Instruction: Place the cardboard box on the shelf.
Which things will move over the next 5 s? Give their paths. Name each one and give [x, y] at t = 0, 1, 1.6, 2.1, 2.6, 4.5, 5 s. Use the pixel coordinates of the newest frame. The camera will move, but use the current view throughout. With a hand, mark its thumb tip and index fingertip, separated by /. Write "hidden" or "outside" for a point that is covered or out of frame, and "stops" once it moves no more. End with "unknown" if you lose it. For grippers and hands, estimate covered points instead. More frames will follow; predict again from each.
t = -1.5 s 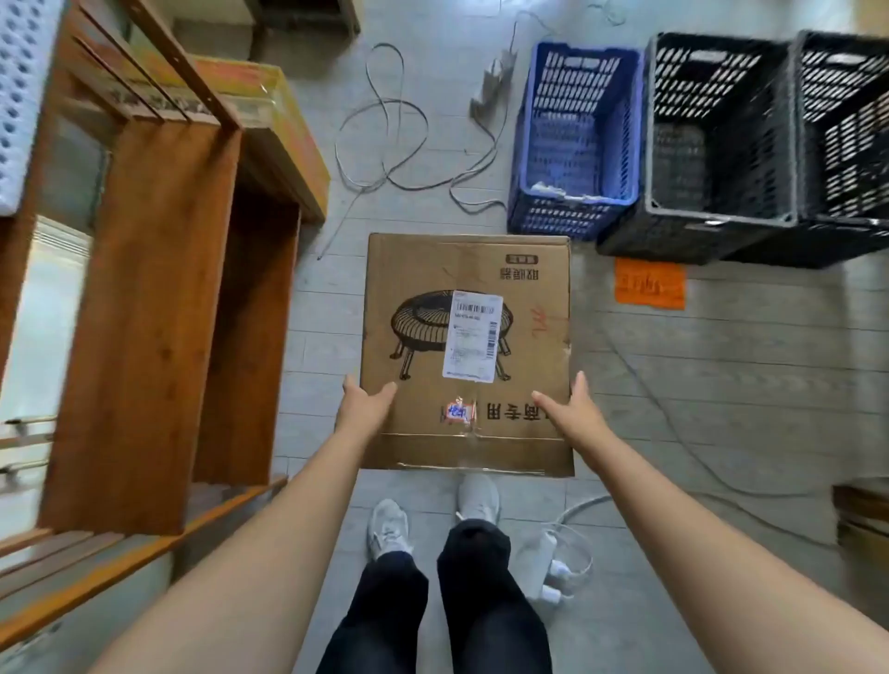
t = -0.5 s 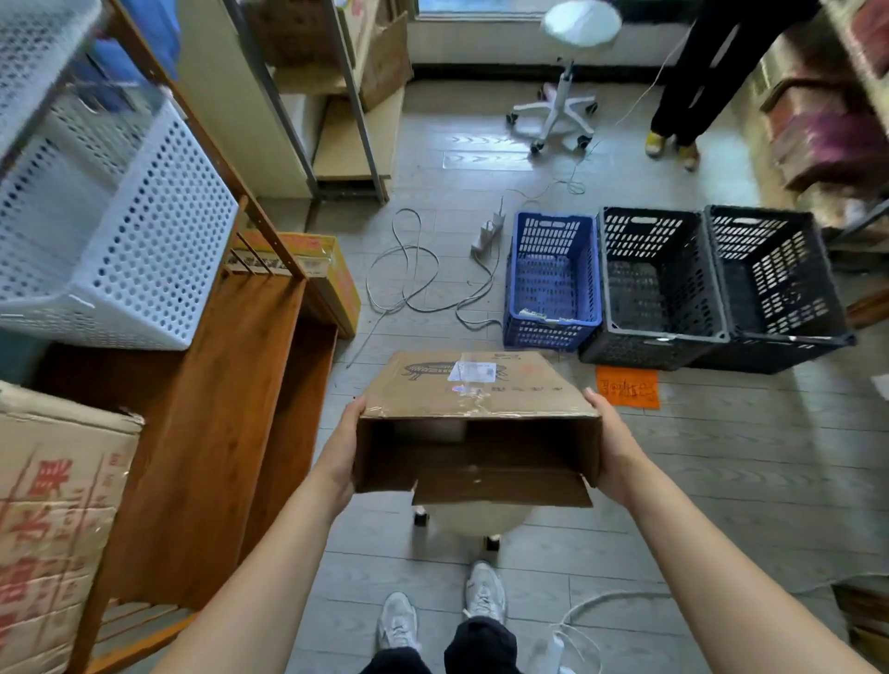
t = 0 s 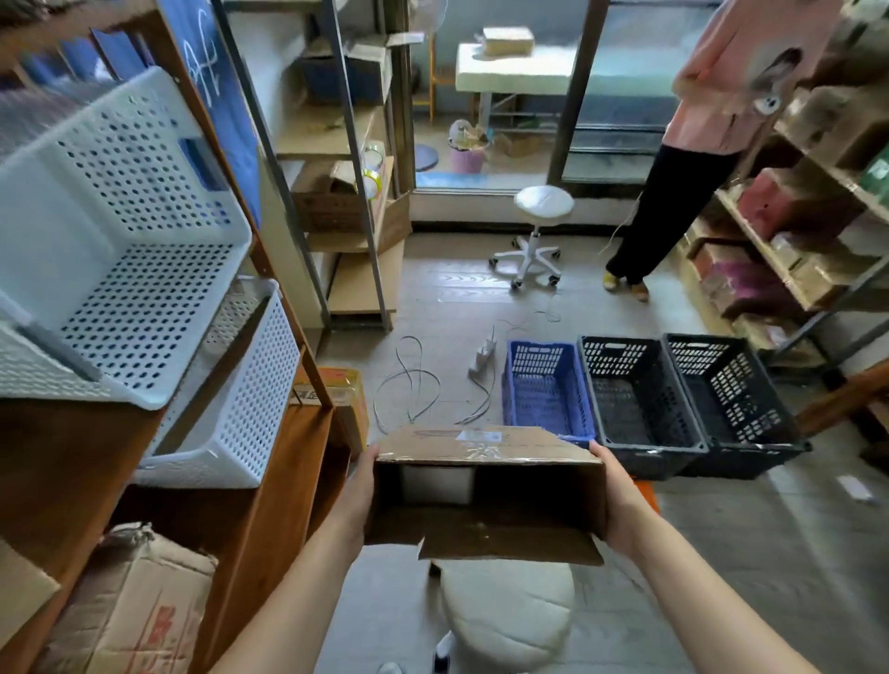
brown cardboard box with grill print: [486, 489] [445, 315] [475, 193] [470, 126] [473, 82] hidden outside
left hand: [384, 424]/[390, 452] [363, 271]/[379, 289] [417, 153]/[431, 173] [425, 94]/[428, 107] [432, 54]/[432, 79] unknown
right hand: [585, 441]/[551, 457] [530, 280]/[510, 295] [539, 170]/[521, 181] [519, 104]/[502, 118] [508, 47]/[503, 72] unknown

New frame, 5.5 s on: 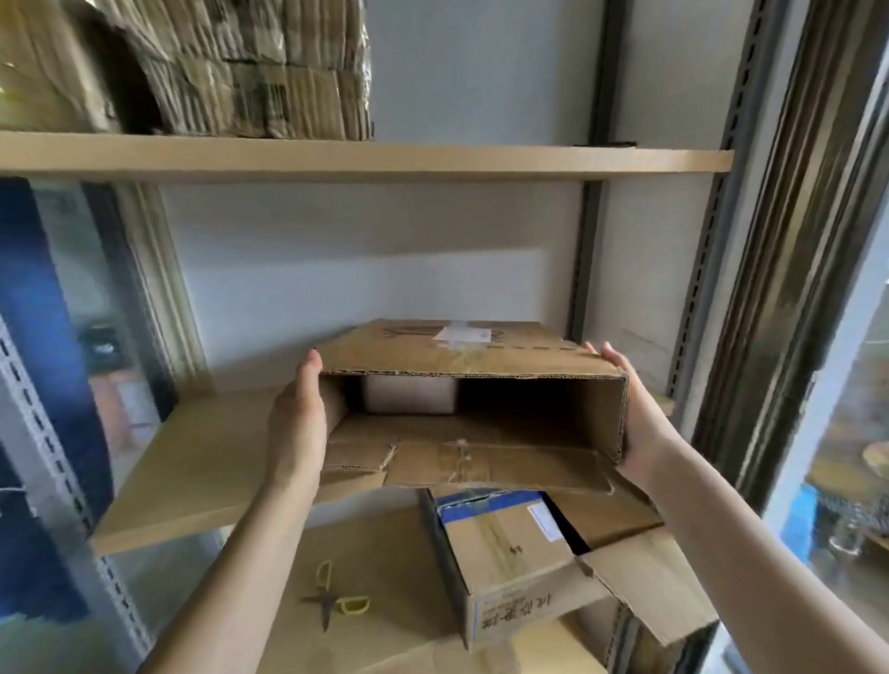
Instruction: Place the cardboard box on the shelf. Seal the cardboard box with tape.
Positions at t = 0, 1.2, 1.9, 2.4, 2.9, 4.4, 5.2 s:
brown cardboard box with grill print: [472, 396] [502, 369] [472, 382] [471, 383] [478, 376] stops
left hand: [308, 352]/[326, 362] [429, 450]/[421, 437] [391, 480]/[402, 454] [413, 473]/[409, 459] [390, 560]/[407, 517] outside [327, 673]/outside
right hand: [599, 341]/[562, 366] [600, 399]/[591, 409] [464, 460]/[446, 444] [454, 460]/[447, 446] [454, 478]/[459, 443] outside [322, 642]/[314, 650]

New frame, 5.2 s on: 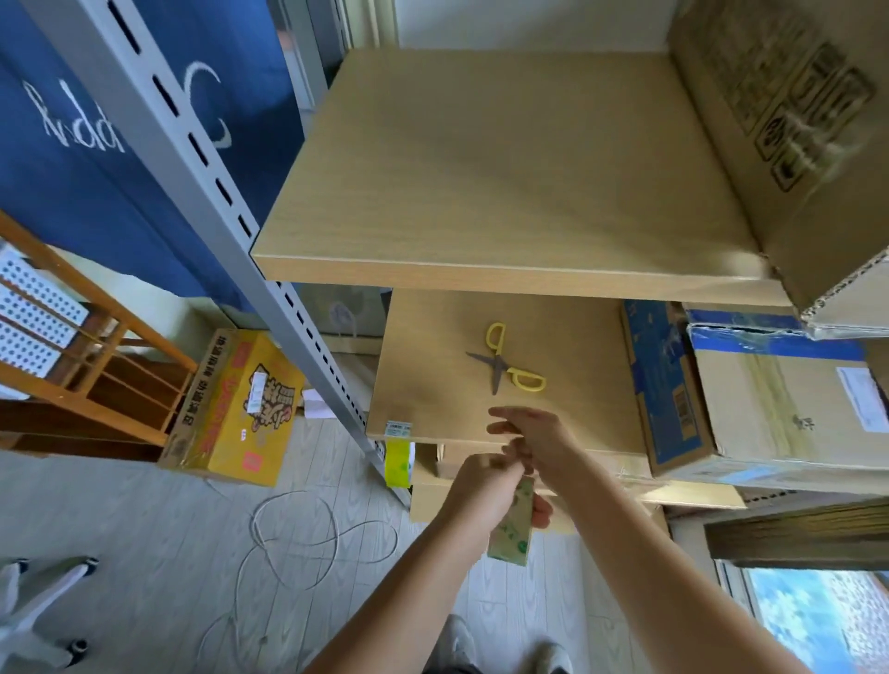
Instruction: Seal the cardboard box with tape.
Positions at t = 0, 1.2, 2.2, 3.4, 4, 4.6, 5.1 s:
brown cardboard box with grill print: [799, 139] [853, 153] [876, 145] outside outside outside outside
clear tape roll with green print: [513, 523] outside [849, 454] outside outside outside outside
left hand: [516, 465]/[532, 478] outside outside unknown
right hand: [501, 417]/[490, 420] outside outside unknown

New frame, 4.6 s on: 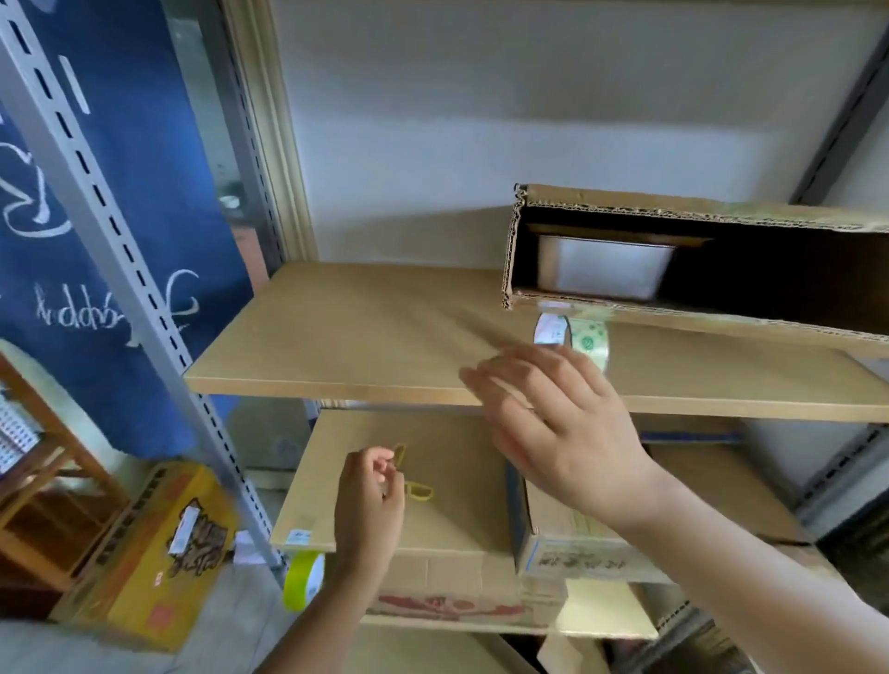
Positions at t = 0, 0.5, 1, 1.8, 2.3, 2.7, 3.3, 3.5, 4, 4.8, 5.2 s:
clear tape roll with green print: [572, 342] [572, 342] [572, 342] [572, 342] [572, 342] [574, 354] [583, 364] [582, 365] [596, 419] [583, 456] [583, 403]
yellow-handled scissors: [406, 477] [406, 477] [391, 464] [419, 498] [612, 494] [694, 347] [702, 343] [700, 345] [683, 372] [684, 372] [754, 346]
left hand: [391, 467]/[393, 455] [393, 496]/[379, 492] [389, 497]/[373, 501] [431, 511]/[429, 507] [524, 407]/[510, 378] [608, 340]/[566, 320] [621, 349]/[607, 324] [629, 342]/[606, 324] [623, 371]/[615, 368] [610, 408]/[609, 413] [646, 328]/[609, 352]
right hand: [496, 392]/[476, 363] [435, 487]/[423, 484] [418, 485]/[414, 491] [414, 522]/[451, 476] [592, 518]/[614, 490] [673, 375]/[694, 365] [680, 352]/[683, 371] [676, 365]/[677, 372] [665, 396]/[662, 398] [669, 397]/[679, 391] [756, 390]/[721, 379]

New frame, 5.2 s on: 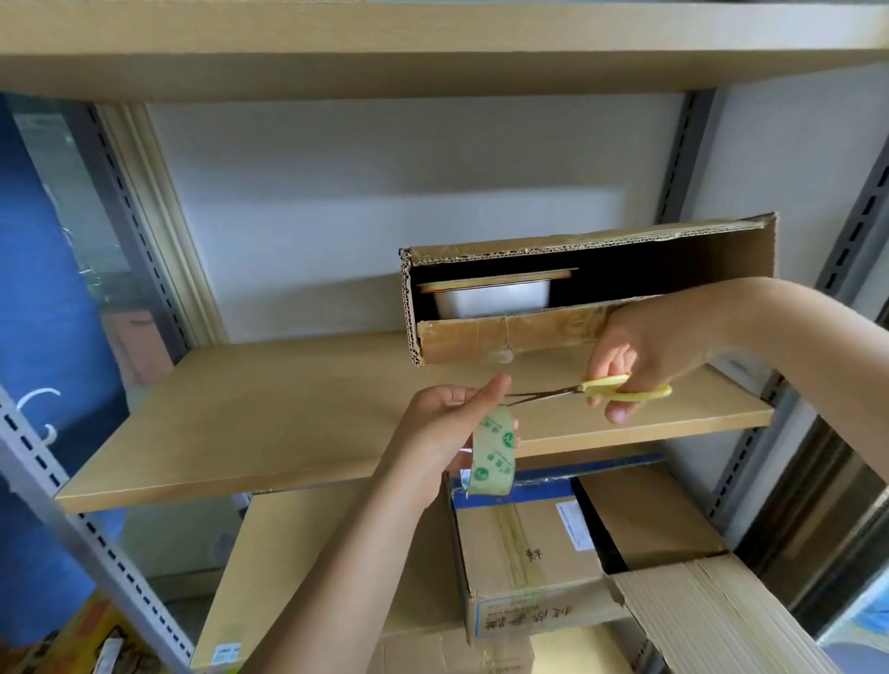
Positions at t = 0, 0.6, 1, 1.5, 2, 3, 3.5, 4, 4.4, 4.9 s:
brown cardboard box with grill print: [583, 285] [583, 285] [583, 285] [583, 285] [583, 285] [583, 285] [583, 285] [575, 369] [574, 371] [568, 372]
clear tape roll with green print: [489, 452] [474, 374] [481, 566] [445, 640] [280, 541] [359, 558] [542, 592] [607, 651] [574, 582] [537, 551]
yellow-handled scissors: [586, 389] [599, 326] [633, 451] [488, 516] [292, 401] [304, 425] stops
left hand: [515, 378]/[497, 402] [495, 317]/[487, 331] [516, 514]/[506, 509] [467, 585]/[471, 585] [262, 492]/[261, 492] [331, 541]/[328, 476] [488, 580]/[511, 561] [485, 512]/[508, 512] [519, 443]/[524, 432] [495, 509]/[530, 468]
right hand: [602, 426]/[586, 416] [614, 359]/[586, 356] [635, 475]/[632, 472] [509, 535]/[500, 549] [305, 385]/[309, 384] [356, 496]/[353, 504] [566, 561]/[563, 569] [632, 570]/[628, 579] [596, 533]/[591, 535] [556, 520]/[545, 517]

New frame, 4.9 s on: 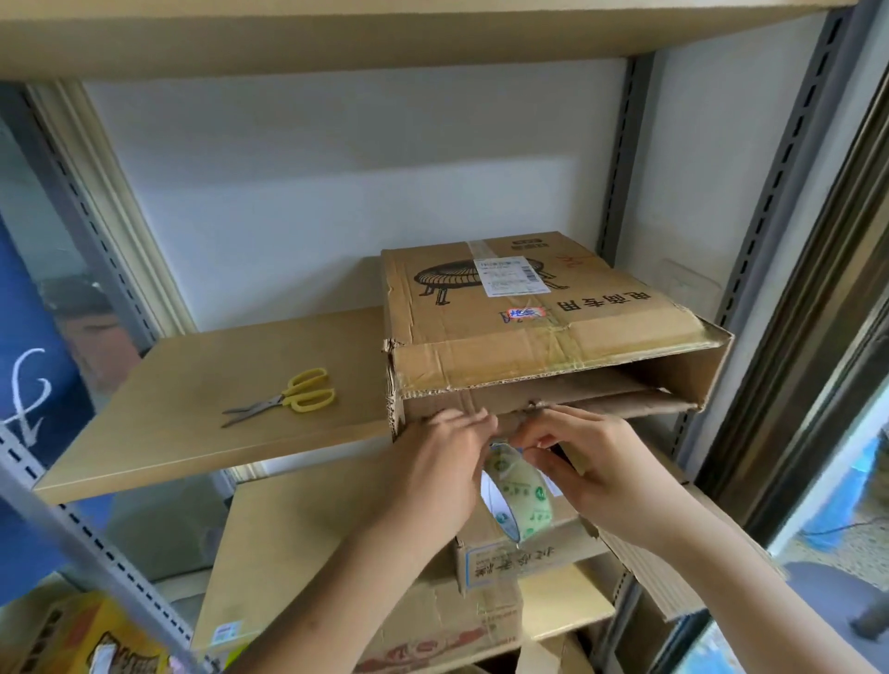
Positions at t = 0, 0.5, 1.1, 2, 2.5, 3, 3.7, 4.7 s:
brown cardboard box with grill print: [535, 327] [535, 327] [535, 327] [535, 327] [527, 333] [534, 310] [523, 297] [503, 294]
clear tape roll with green print: [515, 493] [434, 590] [215, 512] [151, 497] [162, 523] stops
left hand: [474, 456]/[503, 415] [395, 594]/[385, 568] [165, 468]/[181, 496] [124, 472]/[99, 464] [418, 432]/[397, 412] [454, 426]/[444, 418] [487, 308]/[462, 264] [483, 346]/[481, 307]
right hand: [528, 456]/[519, 453] [384, 531]/[389, 538] [169, 429]/[171, 434] [195, 445]/[176, 443] [509, 438]/[505, 422] [586, 306]/[585, 289] [682, 306]/[693, 301] [583, 337]/[603, 284]

